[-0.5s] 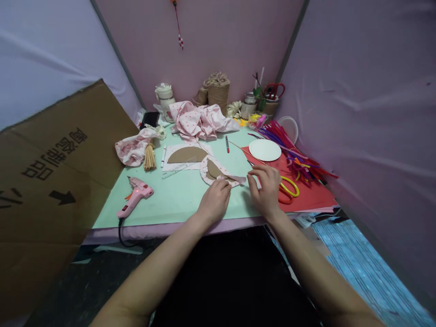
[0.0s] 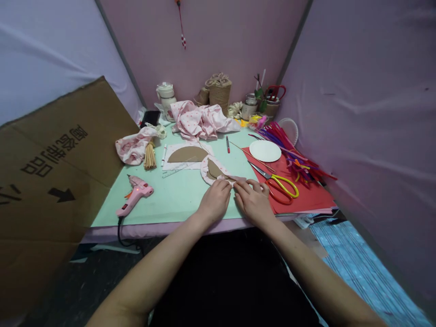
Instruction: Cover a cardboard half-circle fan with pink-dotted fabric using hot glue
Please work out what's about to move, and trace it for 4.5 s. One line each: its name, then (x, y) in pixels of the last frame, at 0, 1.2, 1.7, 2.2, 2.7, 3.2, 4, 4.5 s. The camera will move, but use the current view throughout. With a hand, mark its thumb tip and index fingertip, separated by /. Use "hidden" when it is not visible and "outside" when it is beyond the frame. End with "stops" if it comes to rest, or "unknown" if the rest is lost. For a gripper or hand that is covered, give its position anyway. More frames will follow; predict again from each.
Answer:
thin wooden skewer: (250, 155) (250, 155) (250, 155) (250, 155) (250, 155) (250, 154) (249, 200) (246, 190)
left hand: (230, 190)/(235, 188) (231, 191)/(234, 186) (231, 191)/(236, 185) (228, 191)/(235, 186) (224, 189)/(232, 184) (231, 191)/(234, 192) (227, 184)/(234, 180) (230, 172)/(232, 176)
right hand: (236, 192)/(234, 184) (236, 194)/(232, 184) (252, 192)/(247, 183) (259, 192)/(255, 184) (282, 189)/(279, 186) (255, 153)/(253, 155) (268, 207)/(266, 208) (263, 202)/(257, 200)

